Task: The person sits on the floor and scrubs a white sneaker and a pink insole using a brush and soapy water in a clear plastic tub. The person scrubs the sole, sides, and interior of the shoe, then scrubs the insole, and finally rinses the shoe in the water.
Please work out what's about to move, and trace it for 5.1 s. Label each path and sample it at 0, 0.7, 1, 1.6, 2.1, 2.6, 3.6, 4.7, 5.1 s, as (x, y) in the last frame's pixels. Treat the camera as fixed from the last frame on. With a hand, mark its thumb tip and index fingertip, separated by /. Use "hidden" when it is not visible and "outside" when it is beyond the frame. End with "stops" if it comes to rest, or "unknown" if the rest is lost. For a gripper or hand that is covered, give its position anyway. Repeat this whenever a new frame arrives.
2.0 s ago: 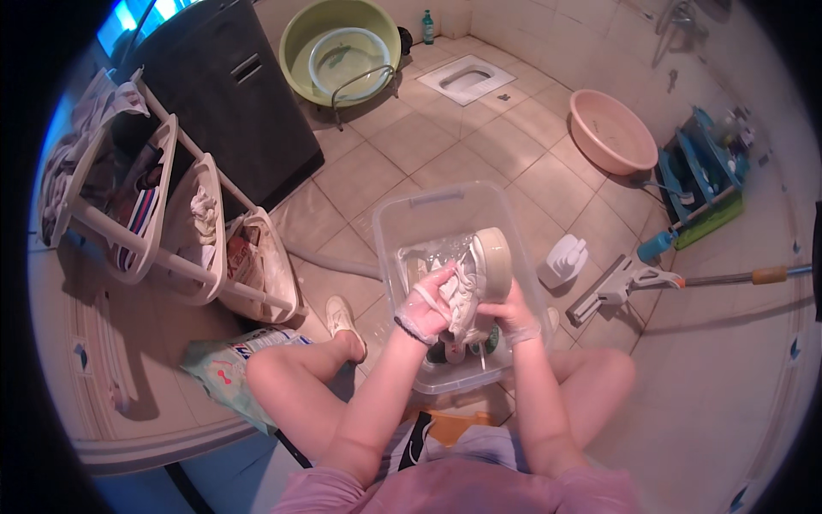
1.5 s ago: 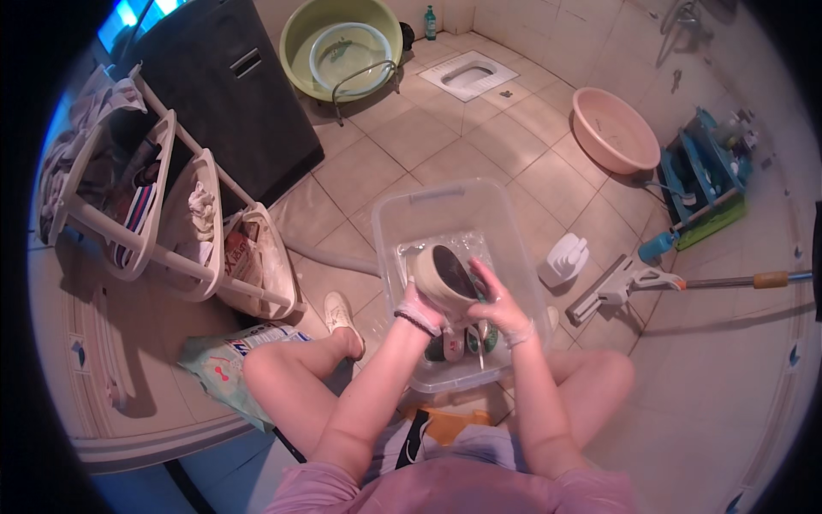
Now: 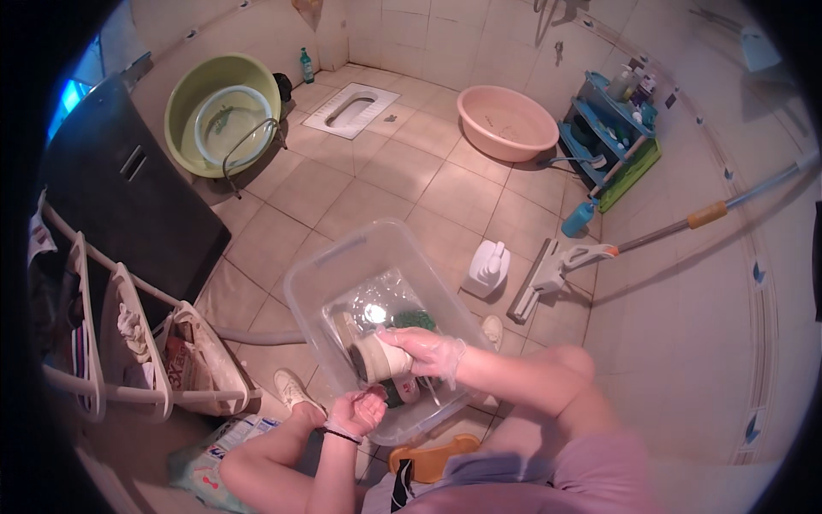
white sneaker: (383, 356) (500, 77) (497, 119) stops
pink insole: (407, 387) (407, 387) (407, 387) (407, 387) (407, 387) (397, 353) (522, 99) hidden hidden
white scrub brush: (432, 391) (432, 391) (432, 391) (432, 391) (425, 364) (419, 339) (443, 334) stops
left hand: (359, 390)/(371, 387) (369, 380)/(377, 381) (360, 382)/(368, 381) (369, 378)/(374, 378) (378, 377)/(382, 379) (408, 372)/(403, 377) (365, 364)/(375, 371) (370, 343)/(365, 349) (362, 341)/(348, 343)
right hand: (380, 330)/(367, 343) (524, 88)/(549, 91) (428, 238)/(439, 224) (412, 341)/(419, 330) (407, 370)/(419, 362) (420, 356)/(428, 343) (549, 120)/(542, 131) (413, 346)/(423, 326) (415, 323)/(426, 312)

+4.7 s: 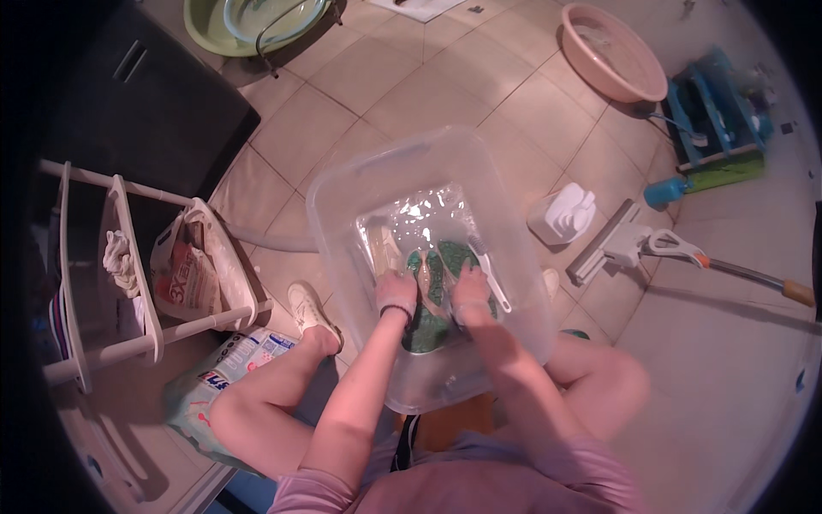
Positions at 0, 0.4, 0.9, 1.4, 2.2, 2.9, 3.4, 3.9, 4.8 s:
white sneaker: (387, 257) (383, 253) (385, 252) (409, 270) (426, 312) (449, 308) (451, 322) (445, 326) (432, 331)
white scrub brush: (493, 283) (493, 283) (488, 275) (483, 268) (464, 314) (495, 307) (489, 306) (482, 304) (464, 317)
green-soled shoe: (460, 267) (457, 261) (471, 282) stops
left hand: (406, 272)/(398, 276) (396, 263)/(379, 263) (387, 260)/(374, 258) (387, 250)/(368, 259) (399, 277)/(398, 269) (426, 289)/(431, 286) (425, 296)/(435, 294) (430, 274)/(410, 252) (417, 297)/(416, 282)
right hand: (454, 283)/(471, 261) (464, 257)/(479, 245) (475, 267)/(482, 264) (475, 273)/(483, 273) (447, 329)/(446, 308) (483, 300)/(470, 296) (471, 301)/(441, 292) (456, 317)/(437, 293) (438, 335)/(434, 301)

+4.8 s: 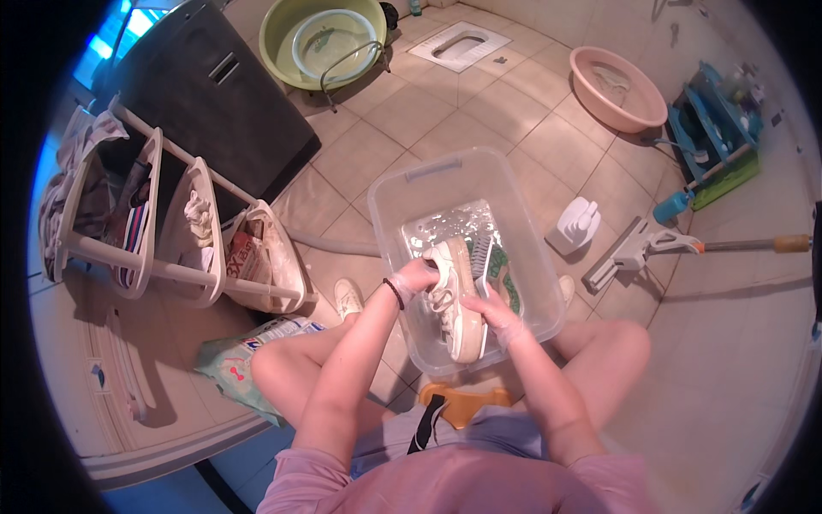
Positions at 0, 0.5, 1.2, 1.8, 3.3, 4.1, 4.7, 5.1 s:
white sneaker: (459, 298) (458, 287) (464, 291) (441, 281) stops
pink insole: hidden hidden (399, 224) (418, 256) (560, 199) (575, 207) (574, 208) (554, 194)
white scrub brush: (483, 274) (485, 272) (482, 270) (480, 268) (557, 278) (556, 267) (555, 262) (546, 270)
left hand: (448, 276)/(448, 268) (452, 265)/(457, 261) (383, 197)/(379, 195) (376, 259)/(393, 250) (562, 219)/(552, 205) (581, 230)/(565, 220) (580, 231)/(559, 213) (563, 195)/(552, 209)
right hand: (463, 299)/(462, 279) (466, 291)/(468, 269) (475, 280)/(461, 280) (465, 246)/(467, 253) (563, 256)/(549, 264) (564, 249)/(547, 254) (560, 249)/(543, 254) (555, 254)/(538, 260)

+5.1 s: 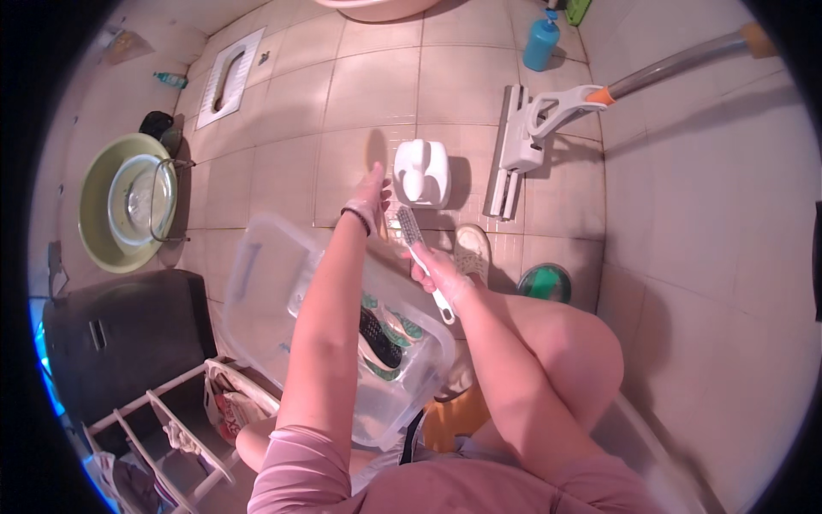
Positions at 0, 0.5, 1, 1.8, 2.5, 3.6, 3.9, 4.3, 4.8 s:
pink insole: (376, 164) (300, 322) (294, 400) (349, 379) (349, 386) (341, 384) (342, 383) (340, 380) (344, 369)
white scrub brush: (423, 261) (294, 311) (306, 413) (307, 377) (350, 412) (305, 377) (320, 382) (327, 389) (330, 402)
left hand: (383, 161)/(392, 176) (253, 317)/(295, 285) (267, 398)/(288, 371) (328, 376)/(341, 372) (330, 384)/(348, 378) (324, 382)/(341, 378) (323, 383)/(341, 381) (324, 383)/(341, 379) (363, 388)/(351, 377)
right hand: (417, 239)/(408, 254) (303, 322)/(295, 294) (313, 418)/(310, 400) (318, 389)/(307, 372) (359, 420)/(347, 404) (317, 394)/(311, 375) (337, 402)/(329, 382) (341, 406)/(332, 386) (340, 411)/(329, 398)

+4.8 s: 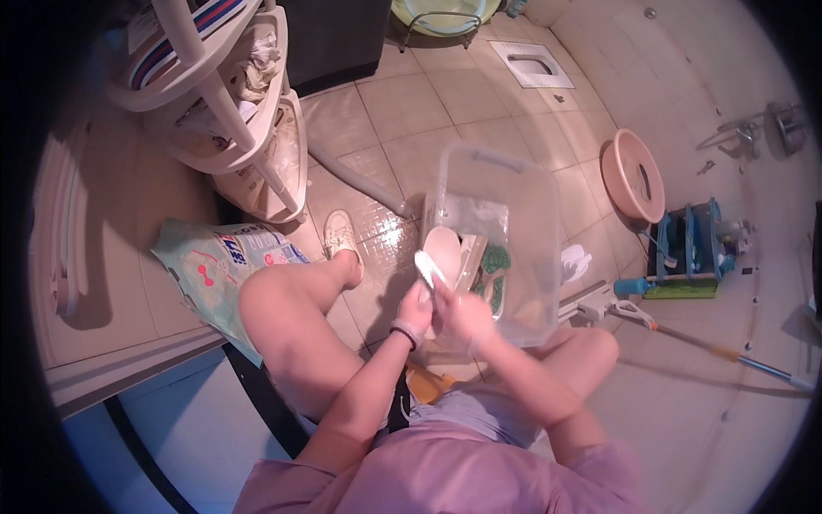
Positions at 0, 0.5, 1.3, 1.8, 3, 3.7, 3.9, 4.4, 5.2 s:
white scrub brush: (434, 279) (449, 235) (449, 239) (439, 284) (467, 259) (446, 272) (449, 249) (444, 263) (442, 229)
left hand: (433, 298)/(426, 282) (435, 292)/(430, 277) (434, 288)/(429, 277) (435, 290)/(433, 285) (433, 287)/(431, 287) (430, 287)/(428, 290) (431, 281)/(427, 283) stops
right hand: (437, 293)/(433, 275) (456, 257)/(449, 243) (452, 260)/(445, 242) (454, 291)/(442, 274) (468, 275)/(467, 261) (461, 282)/(451, 264) (460, 268)/(452, 249) (457, 275)/(449, 257) (453, 248)/(448, 233)

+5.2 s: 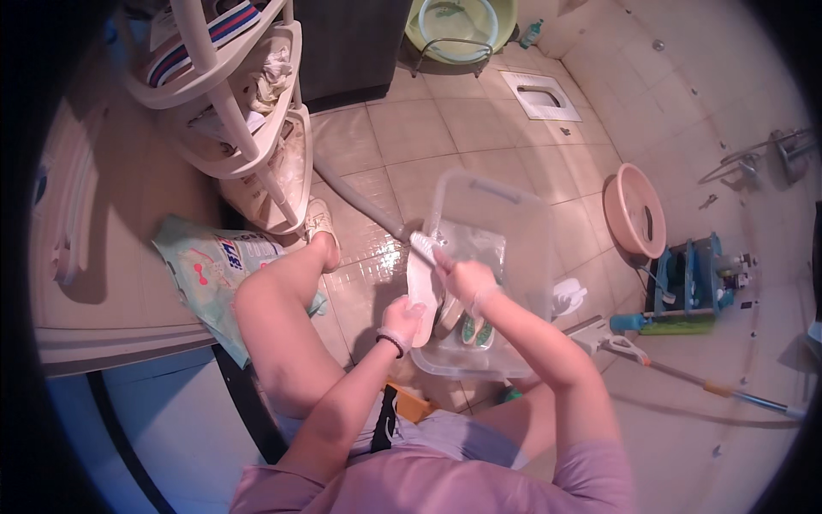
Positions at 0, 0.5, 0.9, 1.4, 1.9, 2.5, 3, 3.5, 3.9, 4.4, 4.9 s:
white scrub brush: (432, 254) (472, 240) (458, 277) (448, 242) (424, 294) (429, 279) (441, 260) (426, 310) (418, 298) (432, 267) (442, 253)
left hand: (420, 305)/(419, 307) (420, 296)/(420, 296) (413, 275)/(386, 265) (409, 301)/(404, 302) (405, 300)/(404, 298) (414, 305)/(410, 306) (415, 303)/(412, 305) (410, 303)/(407, 304) (405, 300)/(403, 301) (415, 302)/(411, 300) (417, 297)/(413, 295)
right hand: (441, 274)/(438, 259) (460, 254)/(470, 243) (454, 308)/(457, 282) (446, 267)/(451, 247) (436, 315)/(432, 292) (438, 301)/(435, 282) (444, 284)/(446, 269) (431, 321)/(435, 302) (422, 311)/(425, 291) (443, 293)/(441, 275) (439, 275)/(444, 260)

